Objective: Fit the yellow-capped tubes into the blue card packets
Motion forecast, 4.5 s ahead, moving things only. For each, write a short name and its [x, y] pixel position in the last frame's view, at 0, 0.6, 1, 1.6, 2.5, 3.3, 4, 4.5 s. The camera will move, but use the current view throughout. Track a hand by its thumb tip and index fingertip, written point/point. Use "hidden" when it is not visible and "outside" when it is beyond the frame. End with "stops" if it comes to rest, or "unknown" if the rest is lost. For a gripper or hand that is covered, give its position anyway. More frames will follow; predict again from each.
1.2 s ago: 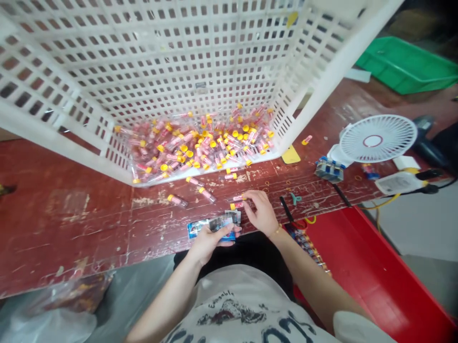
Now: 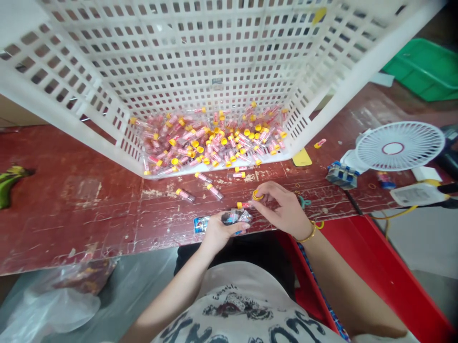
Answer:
stack of blue card packets: [235, 220] [236, 222] [237, 222] [240, 224] [243, 219] [253, 237] [231, 227] [240, 224]
yellow-capped tube: [257, 196] [260, 200] [260, 201] [247, 217] [260, 217] hidden hidden hidden
yellow-capped tube: [244, 205] [244, 205] [244, 205] [244, 205] [244, 205] [244, 205] [248, 197] [253, 207]
left hand: [251, 226]/[244, 222] [250, 218]/[246, 218] [252, 226]/[245, 223] [252, 210]/[255, 211] [261, 222]/[259, 217] [266, 234]/[264, 233] [245, 223]/[244, 225] [256, 226]/[252, 221]
right hand: [254, 203]/[257, 201] [262, 196]/[268, 195] [261, 203]/[265, 202] [249, 225]/[250, 211] [250, 232]/[262, 210] [310, 235]/[317, 237] [250, 202]/[248, 192] [259, 209]/[261, 200]

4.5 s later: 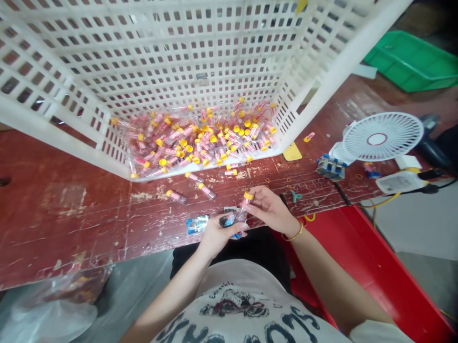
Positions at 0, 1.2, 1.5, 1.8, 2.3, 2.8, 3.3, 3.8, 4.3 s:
stack of blue card packets: [231, 224] [244, 233] [245, 234] [236, 231] [200, 227] [212, 220] [214, 219] [215, 219] [218, 217]
yellow-capped tube: [244, 206] [272, 215] [323, 246] hidden hidden hidden hidden hidden hidden
yellow-capped tube: [206, 191] [206, 191] [206, 191] [206, 191] [203, 191] [237, 192] [232, 199] [231, 202] [242, 194]
left hand: [247, 225]/[244, 220] [252, 217]/[258, 223] [257, 233]/[259, 231] [247, 229]/[249, 226] [208, 223]/[212, 223] [224, 216]/[225, 217] [228, 219]/[227, 214] [229, 217]/[226, 211] [233, 215]/[228, 209]
right hand: [249, 208]/[250, 198] [291, 217]/[293, 217] [332, 240]/[335, 246] [313, 239]/[320, 238] [205, 196]/[202, 190] [235, 199]/[244, 187] [230, 203]/[239, 192] [227, 203]/[237, 196] [238, 201]/[245, 194]

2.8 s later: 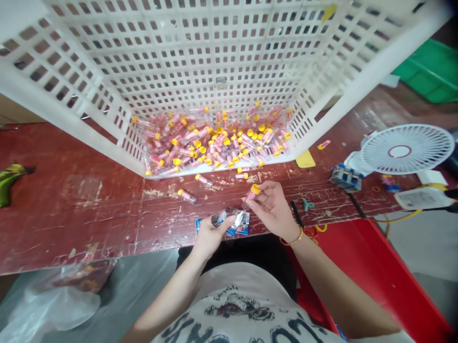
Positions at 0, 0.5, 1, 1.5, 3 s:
stack of blue card packets: [224, 221] [226, 220] [227, 220] [230, 219] [235, 210]
yellow-capped tube: [251, 195] [246, 202] [244, 205] [256, 198] [257, 215]
left hand: [237, 218]/[237, 219] [241, 221]/[239, 216] [242, 219]/[238, 213] [245, 218]/[240, 212] [255, 210]/[259, 210]
right hand: [250, 203]/[261, 191] [245, 206]/[255, 195] [242, 205]/[251, 199] [253, 205]/[261, 198] [248, 229]/[262, 205]

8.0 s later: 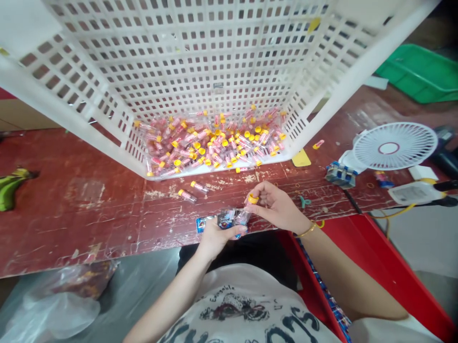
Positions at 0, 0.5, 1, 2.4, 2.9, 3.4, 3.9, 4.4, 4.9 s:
stack of blue card packets: [230, 223] [232, 221] [235, 231] hidden hidden [217, 230] [226, 222] [238, 228] [230, 213]
yellow-capped tube: [249, 206] [251, 202] [249, 209] hidden hidden [254, 199] [246, 198] [253, 208] [241, 223]
left hand: [247, 228]/[242, 226] [248, 229]/[242, 227] [244, 214]/[247, 215] unknown

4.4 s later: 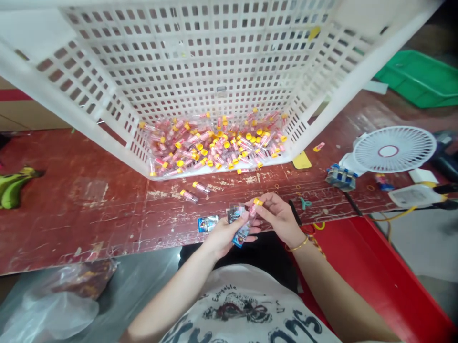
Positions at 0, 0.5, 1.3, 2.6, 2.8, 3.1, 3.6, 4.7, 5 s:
stack of blue card packets: [239, 227] [232, 212] [239, 218] [267, 228] [265, 231] [256, 231] [186, 228] [220, 223] [226, 224]
yellow-capped tube: [254, 208] [242, 223] [253, 218] [343, 252] hidden hidden hidden hidden hidden
yellow-capped tube: [200, 188] [200, 188] [200, 188] [200, 188] [200, 188] [200, 188] [200, 188] [233, 201] [237, 201]
left hand: [250, 215]/[256, 216] [248, 209]/[253, 210] [256, 220]/[258, 220] [278, 227]/[280, 230] [274, 226]/[277, 224] [261, 227]/[262, 224] [195, 224]/[200, 222] [228, 212]/[235, 213] [230, 205]/[239, 211]
right hand: [257, 209]/[260, 206] [244, 233]/[248, 213] [243, 238]/[252, 210] [349, 254]/[346, 256] [339, 261]/[343, 267] [334, 259]/[345, 259] [203, 192]/[195, 185] [231, 207]/[238, 197] [235, 203]/[242, 197]

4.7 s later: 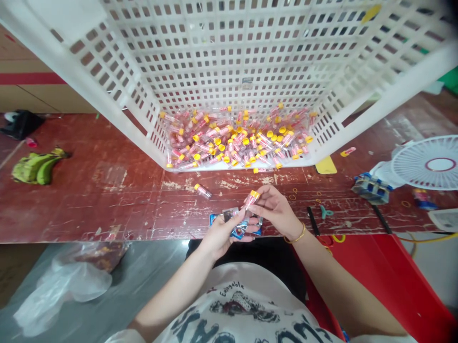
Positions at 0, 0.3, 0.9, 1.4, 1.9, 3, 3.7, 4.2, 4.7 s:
stack of blue card packets: [235, 223] [241, 224] [243, 210] [246, 213] [246, 213] [253, 219] [248, 215] [248, 215] [248, 211]
yellow-capped tube: [250, 201] [253, 201] [253, 213] [258, 216] [260, 216] hidden hidden hidden hidden
yellow-capped tube: [260, 170] [260, 170] [260, 170] [260, 170] [260, 170] [260, 170] [273, 193] [265, 201] [263, 213]
left hand: [246, 212]/[252, 214] [248, 206]/[256, 212] [253, 202]/[264, 212] [263, 216]/[265, 215] [264, 216]/[266, 216] [264, 221]/[264, 221] [264, 218]/[260, 215] [265, 219]/[261, 216] [268, 211]/[268, 212]
right hand: [251, 208]/[258, 198] [255, 204]/[261, 198] [247, 233]/[254, 205] [252, 235]/[259, 208] [254, 233]/[262, 210] [294, 198]/[291, 195] [278, 192]/[285, 187] [268, 199]/[272, 195] [256, 229]/[267, 203]

